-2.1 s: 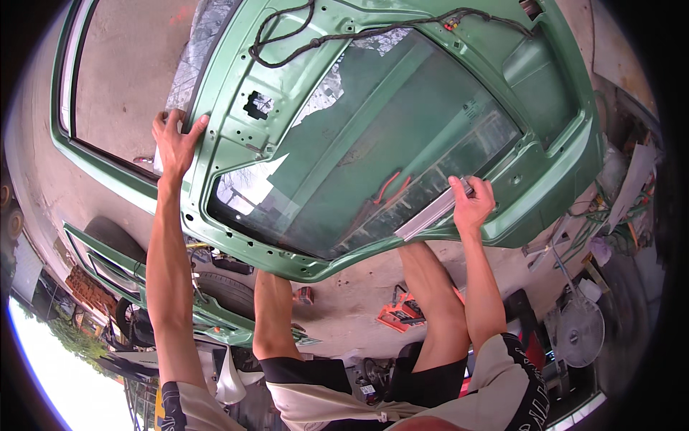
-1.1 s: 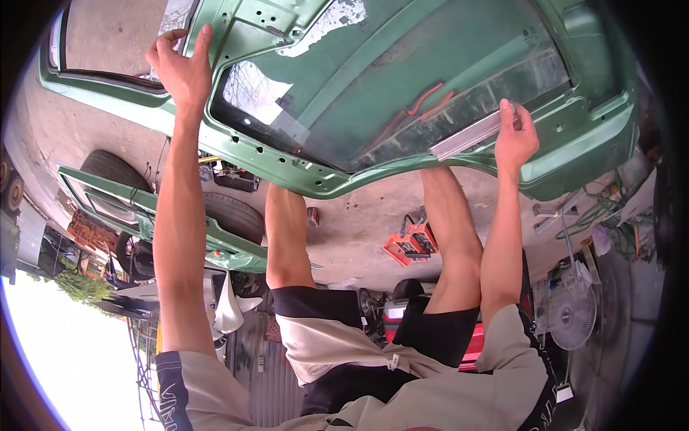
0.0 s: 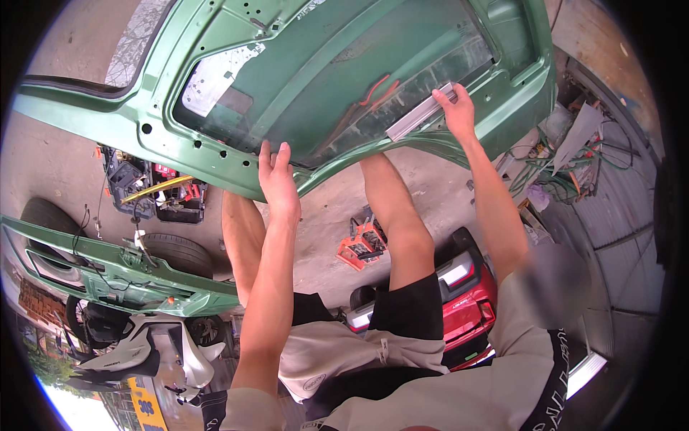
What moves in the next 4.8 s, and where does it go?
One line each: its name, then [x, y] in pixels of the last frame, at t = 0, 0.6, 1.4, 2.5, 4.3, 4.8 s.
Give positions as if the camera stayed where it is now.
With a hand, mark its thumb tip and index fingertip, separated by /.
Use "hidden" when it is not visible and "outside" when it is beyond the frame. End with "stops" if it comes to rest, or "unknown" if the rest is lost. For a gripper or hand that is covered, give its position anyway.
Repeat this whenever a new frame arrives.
window glass pane with silver metal bracket: [339, 70] [357, 53] [349, 45] [349, 45] [365, 70] [353, 57]
left hand: [284, 145]/[267, 145] [330, 197]/[320, 189] [358, 256]/[356, 247] [419, 235]/[418, 221] [429, 105]/[401, 130] [390, 129]/[375, 144]
right hand: [434, 92]/[447, 88] [426, 91]/[443, 81] [486, 213]/[484, 213] [551, 240]/[547, 232] [529, 75]/[525, 73] [510, 73]/[502, 71]

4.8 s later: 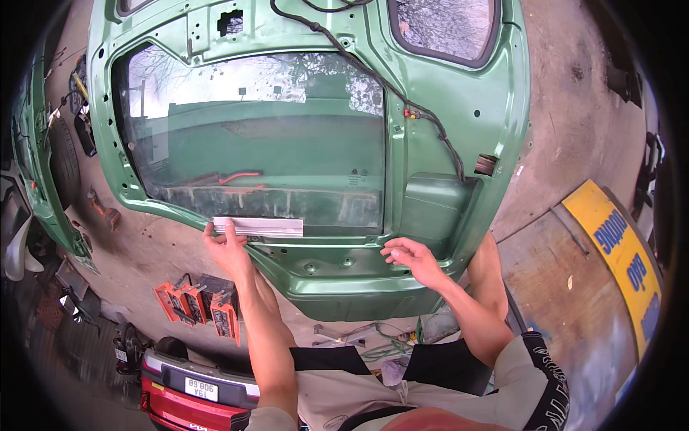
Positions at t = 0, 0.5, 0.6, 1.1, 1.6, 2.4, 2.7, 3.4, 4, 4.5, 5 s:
window glass pane with silver metal bracket: [258, 140] [259, 137] [262, 135] [267, 141] [265, 143] [246, 126] [260, 128] [274, 131] [270, 133] [262, 134] [266, 140]
left hand: [228, 220]/[214, 223] [225, 216]/[213, 225] [227, 215]/[215, 223] [228, 199]/[221, 220] [225, 207]/[221, 226] [231, 223]/[217, 220] [225, 220]/[216, 217] [220, 220]/[220, 214] [207, 209]/[219, 210] [216, 221]/[225, 226] [259, 217]/[274, 233]
right hand: [393, 252]/[388, 247] [342, 228]/[334, 227] [346, 223]/[337, 225] [351, 206]/[330, 207] [348, 209]/[329, 212] [211, 182]/[220, 179] [297, 231]/[300, 234] [338, 206]/[342, 209] [334, 203]/[332, 208] [323, 209]/[318, 218] [316, 210]/[307, 220]

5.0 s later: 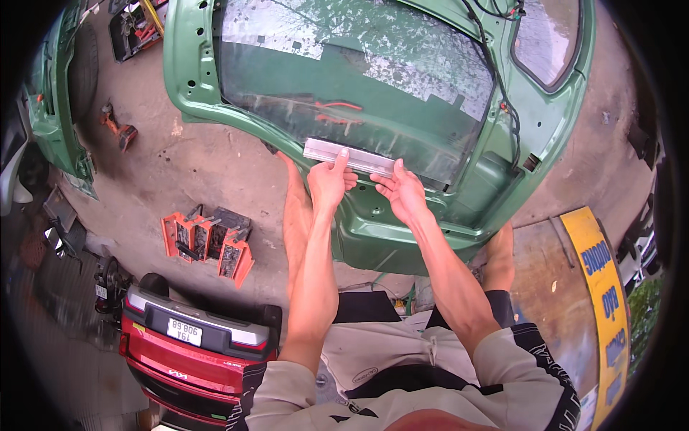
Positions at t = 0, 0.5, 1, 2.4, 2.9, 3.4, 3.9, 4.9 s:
left hand: [344, 151]/[349, 171] [344, 151]/[348, 174] [339, 152]/[349, 173] [341, 149]/[352, 166] [313, 144]/[326, 161] [242, 111]/[226, 104] [250, 97]/[235, 113] [251, 97]/[249, 109]

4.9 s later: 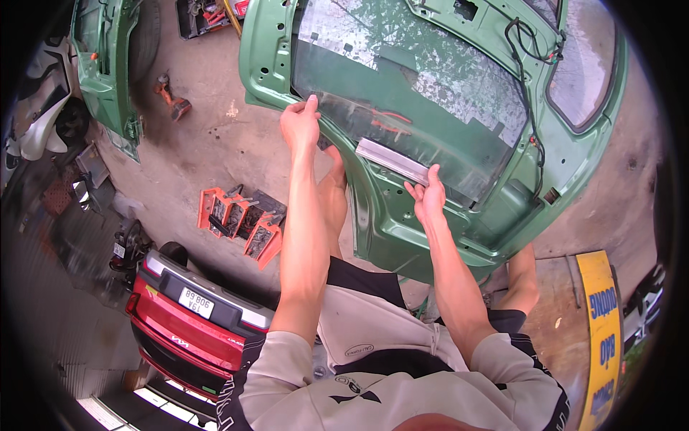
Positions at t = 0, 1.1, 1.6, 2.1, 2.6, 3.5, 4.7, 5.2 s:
window glass pane with silver metal bracket: [412, 92] [408, 95] [411, 91] [406, 90] [406, 98] [407, 103] [406, 79] [412, 76]
left hand: [313, 96]/[307, 106] [348, 136]/[342, 139] [334, 130]/[335, 132] [336, 136]/[333, 136] [343, 158]/[343, 161] [383, 153]/[384, 150] [371, 126]/[377, 124] [382, 126]/[392, 132]
right hand: [438, 164]/[423, 174] [437, 164]/[419, 169] [455, 179]/[438, 181] [436, 158]/[429, 164] [439, 159]/[430, 168] [445, 160]/[438, 164] [450, 139]/[444, 148] [451, 135]/[442, 145]

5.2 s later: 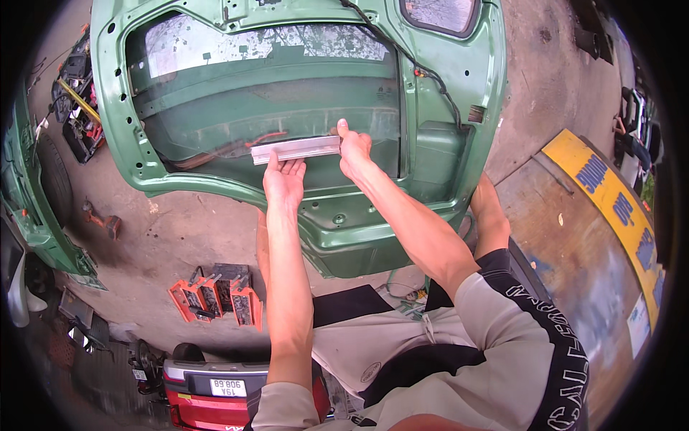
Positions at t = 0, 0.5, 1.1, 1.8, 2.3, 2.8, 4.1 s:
window glass pane with silver metal bracket: [274, 86] [273, 87] [272, 90] [277, 91] [277, 95] [275, 99] [275, 107]
left hand: [270, 151]/[286, 150] [263, 152]/[278, 146] [262, 153]/[275, 146] [256, 156]/[267, 142] [258, 156]/[265, 146] [259, 162]/[268, 150] [264, 161]/[274, 153]
right hand: [342, 119]/[340, 133] [341, 117]/[346, 129] [342, 120]/[342, 132] [347, 121]/[351, 132] [345, 123]/[341, 131] [340, 129]/[341, 137] [302, 171]/[302, 163]

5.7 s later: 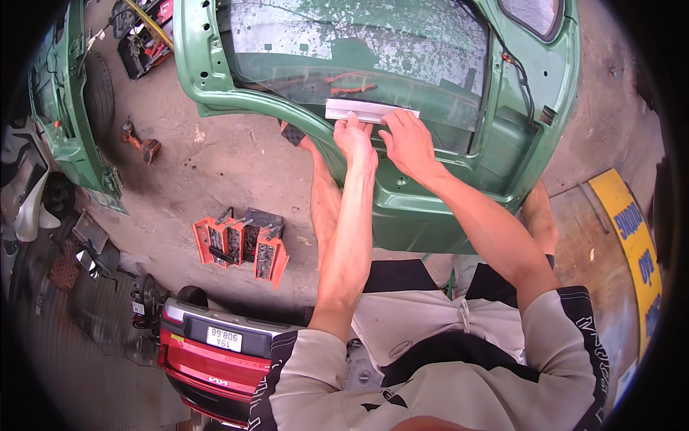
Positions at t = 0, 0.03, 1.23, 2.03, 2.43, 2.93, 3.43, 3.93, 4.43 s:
window glass pane with silver metal bracket: [366, 54] [364, 55] [360, 46] [363, 55] [354, 51] [362, 48] [352, 51] [360, 54] [364, 58]
left hand: [348, 113]/[353, 110] [348, 113]/[353, 110] [336, 110]/[341, 114] [344, 112]/[349, 119] [340, 115]/[343, 120] [344, 115]/[346, 122] [343, 119]/[348, 126] [351, 121]/[356, 128] [351, 120]/[354, 127]
right hand: [386, 132]/[389, 124] [389, 133]/[393, 126] [425, 107]/[419, 112] [430, 111]/[423, 114] [425, 113]/[418, 116] [428, 114]/[419, 116] [427, 116]/[418, 119] [435, 117]/[427, 120] [433, 119]/[426, 122]

